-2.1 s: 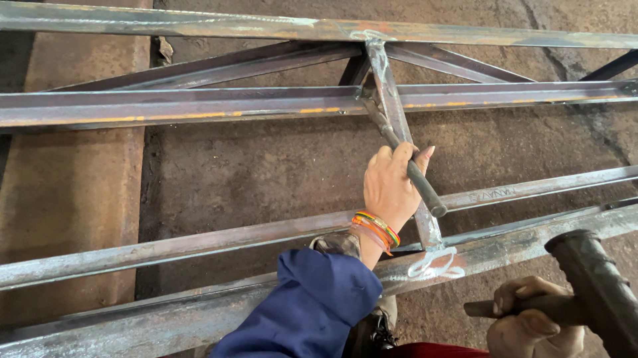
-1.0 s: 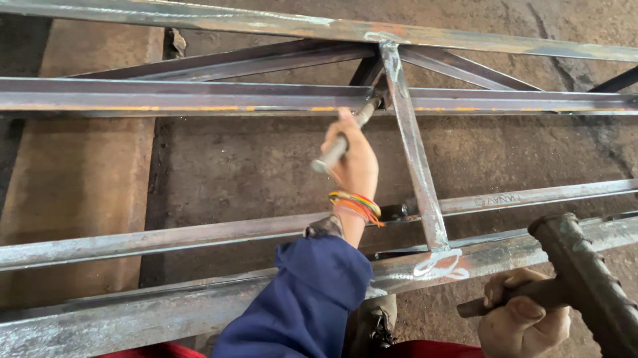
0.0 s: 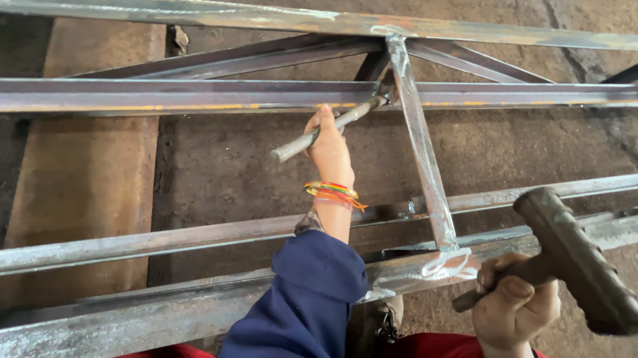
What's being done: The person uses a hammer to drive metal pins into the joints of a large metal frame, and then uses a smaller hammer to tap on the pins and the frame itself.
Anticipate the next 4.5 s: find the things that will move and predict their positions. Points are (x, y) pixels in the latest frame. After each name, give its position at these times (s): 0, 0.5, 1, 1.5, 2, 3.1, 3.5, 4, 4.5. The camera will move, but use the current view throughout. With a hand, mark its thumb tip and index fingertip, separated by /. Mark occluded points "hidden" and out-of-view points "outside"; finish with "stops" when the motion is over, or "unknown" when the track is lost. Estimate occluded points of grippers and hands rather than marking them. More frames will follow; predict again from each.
long steel chisel with flat tip: (329, 128) (317, 137) (313, 135) (313, 139) (334, 146) (344, 141) (346, 143) (385, 162) (385, 162)
steel hammer with rebar head: (543, 266) (600, 244) (596, 241) (574, 225) (359, 268) (359, 249) (375, 242) (420, 288) (432, 293)
left hand: (323, 108)/(328, 110) (321, 121)/(320, 110) (316, 122)/(318, 108) (313, 130)/(314, 115) (334, 135)/(342, 126) (347, 133)/(356, 128) (351, 135)/(359, 128) (402, 154)/(404, 145) (406, 156)/(404, 152)
right hand: (524, 288)/(506, 267) (588, 264)/(546, 248) (605, 251)/(554, 243) (581, 232)/(533, 231) (350, 281)/(379, 259) (339, 269)/(368, 252) (358, 258)/(384, 243) (403, 291)/(430, 268) (416, 292)/(443, 275)

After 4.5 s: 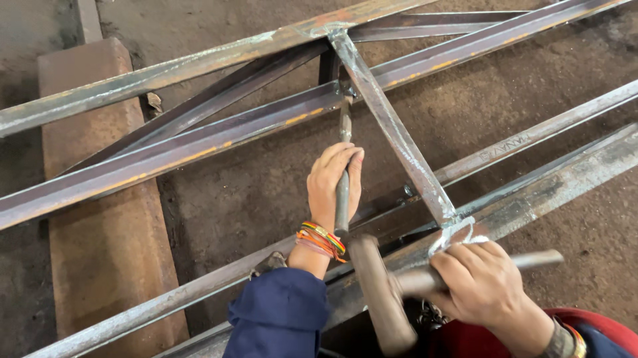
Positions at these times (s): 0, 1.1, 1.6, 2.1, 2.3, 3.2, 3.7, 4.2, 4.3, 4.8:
steel hammer with rebar head: (429, 280) (422, 272) (438, 324) (431, 278) (437, 291) (439, 284) (430, 305) (432, 273) (435, 305) (433, 272)
left hand: (361, 153)/(359, 149) (370, 158)/(364, 159) (371, 160)/(364, 159) (376, 163)/(367, 163) (377, 164)/(367, 164) (381, 165)/(370, 165) (376, 162)/(364, 166) stops
right hand: (414, 283)/(434, 259) (426, 286)/(436, 261) (431, 291)/(437, 274) (427, 291)/(441, 268) (434, 297)/(447, 275) (441, 295)/(449, 270) (422, 315)/(436, 279) (422, 296)/(439, 266) (422, 298)/(437, 273) (418, 293)/(441, 266)

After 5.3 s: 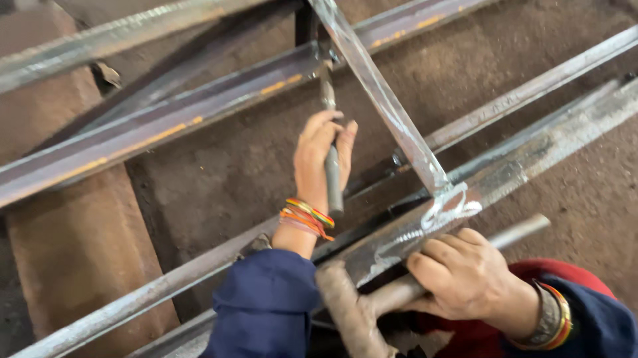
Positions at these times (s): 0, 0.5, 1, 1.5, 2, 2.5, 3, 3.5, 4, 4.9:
long steel chisel with flat tip: (330, 139) (303, 139) (290, 136) (297, 137) (284, 136) (249, 220) outside (319, 329) (326, 265) (350, 306)
steel hammer with rebar head: (409, 288) (390, 298) (401, 281) (403, 274) (518, 127) (606, 186) (548, 145) (546, 179) (545, 216) (589, 241)
left hand: (351, 125)/(342, 133) (310, 115)/(302, 105) (299, 116)/(303, 104) (311, 116)/(303, 97) (295, 113)/(294, 107) (252, 190)/(255, 178) outside (330, 306)/(331, 296) (317, 260)/(320, 252) (332, 252)/(323, 255)
right hand: (403, 301)/(417, 262) (388, 318)/(395, 273) (397, 298)/(406, 261) (396, 290)/(409, 257) (506, 150)/(515, 160) (630, 161)/(629, 167) (570, 157)/(571, 156) (545, 179)/(548, 180) (545, 195)/(549, 199) (596, 199)/(599, 206)

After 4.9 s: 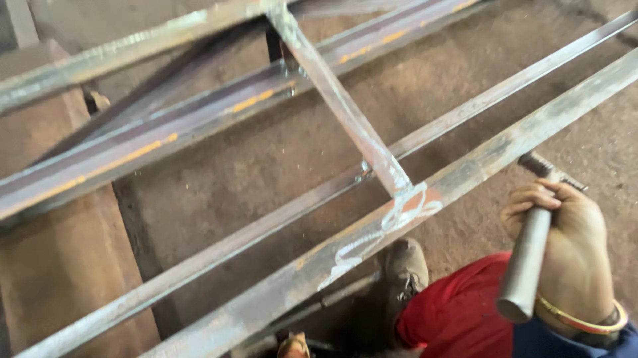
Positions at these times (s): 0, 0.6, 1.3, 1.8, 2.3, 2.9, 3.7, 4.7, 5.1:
steel hammer with rebar head: (538, 224) (452, 223) (363, 251) (440, 273) (466, 261) (434, 229) (492, 100) (478, 40) (428, 33)
short steel chisel with round head: hidden (319, 322) (283, 350) outside outside (238, 330) (258, 123) (307, 45) (305, 39)
left hand: (314, 272)/(307, 276) (309, 320)/(295, 305) (241, 312)/(243, 308) (235, 341)/(238, 338) (213, 357)/(213, 352) (233, 314)/(224, 310) (280, 127)/(266, 106) (310, 31)/(307, 15) (311, 25)/(307, 12)
right hand: (536, 182)/(540, 188) (467, 192)/(474, 200) (339, 236)/(349, 233) (430, 234)/(427, 238) (514, 228)/(499, 243) (433, 187)/(448, 207) (482, 76)/(492, 86) (462, 69)/(466, 61) (413, 48)/(414, 39)

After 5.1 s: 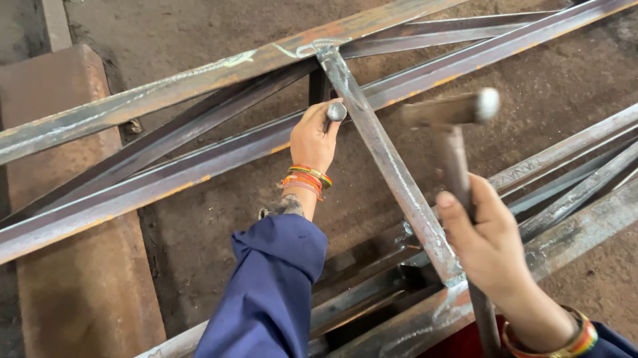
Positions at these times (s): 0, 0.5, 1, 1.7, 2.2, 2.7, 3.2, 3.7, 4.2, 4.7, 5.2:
steel hammer with rebar head: (459, 179) (405, 155) (470, 122) (464, 109) (381, 165) (324, 189) (330, 185) (333, 181) (328, 183) (336, 180) (355, 183)
short steel chisel with round head: (333, 114) (328, 120) (315, 130) (303, 136) (308, 133) (311, 138) (313, 136) (306, 138) (309, 142) (317, 136) (338, 144)
left hand: (342, 114)/(340, 100) (340, 117)/(334, 110) (322, 133)/(314, 122) (312, 127)/(305, 133) (315, 131)/(306, 125) (326, 134)/(316, 126) (328, 138)/(318, 126) (329, 140)/(321, 127) (331, 143)/(323, 128) (333, 147)/(327, 130) (339, 147)/(338, 129)
right hand: (442, 193)/(444, 175) (388, 155)/(397, 123) (453, 136)/(474, 115) (450, 133)/(470, 109) (381, 184)/(378, 151) (330, 207)/(310, 172) (334, 199)/(314, 165) (348, 202)/(332, 164) (336, 198)/(319, 163) (346, 200)/(333, 163) (365, 202)/(355, 159)

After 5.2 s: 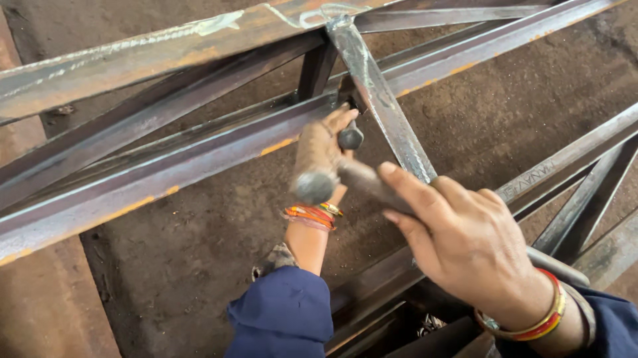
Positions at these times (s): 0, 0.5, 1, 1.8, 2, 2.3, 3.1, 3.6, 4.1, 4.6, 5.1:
steel hammer with rebar head: (389, 194) (429, 174) (479, 138) (480, 136) (472, 137) (485, 140) (481, 124) (404, 159) (389, 180) (394, 192) (381, 186)
short steel chisel with round head: (350, 131) (345, 121) (342, 119) (322, 143) (320, 140) (351, 111) (317, 106) (334, 100) (327, 115) (314, 96) (332, 92)
left hand: (350, 136)/(353, 113) (349, 125)/(351, 98) (343, 120)/(342, 101) (330, 142)/(322, 127) (330, 135)/(323, 119) (347, 117)/(350, 94) (332, 101)/(319, 95) (345, 102)/(332, 95) (344, 103)/(329, 115) (328, 86)/(318, 96) (351, 82)/(341, 73)
right hand: (397, 219)/(397, 165) (415, 189)/(423, 141) (471, 168)/(497, 131) (465, 156)/(493, 117) (462, 161)/(488, 119) (474, 165)/(504, 127) (471, 156)/(495, 115) (413, 182)/(418, 137) (396, 200)/(387, 147) (397, 215)/(393, 162) (375, 195)/(364, 140)

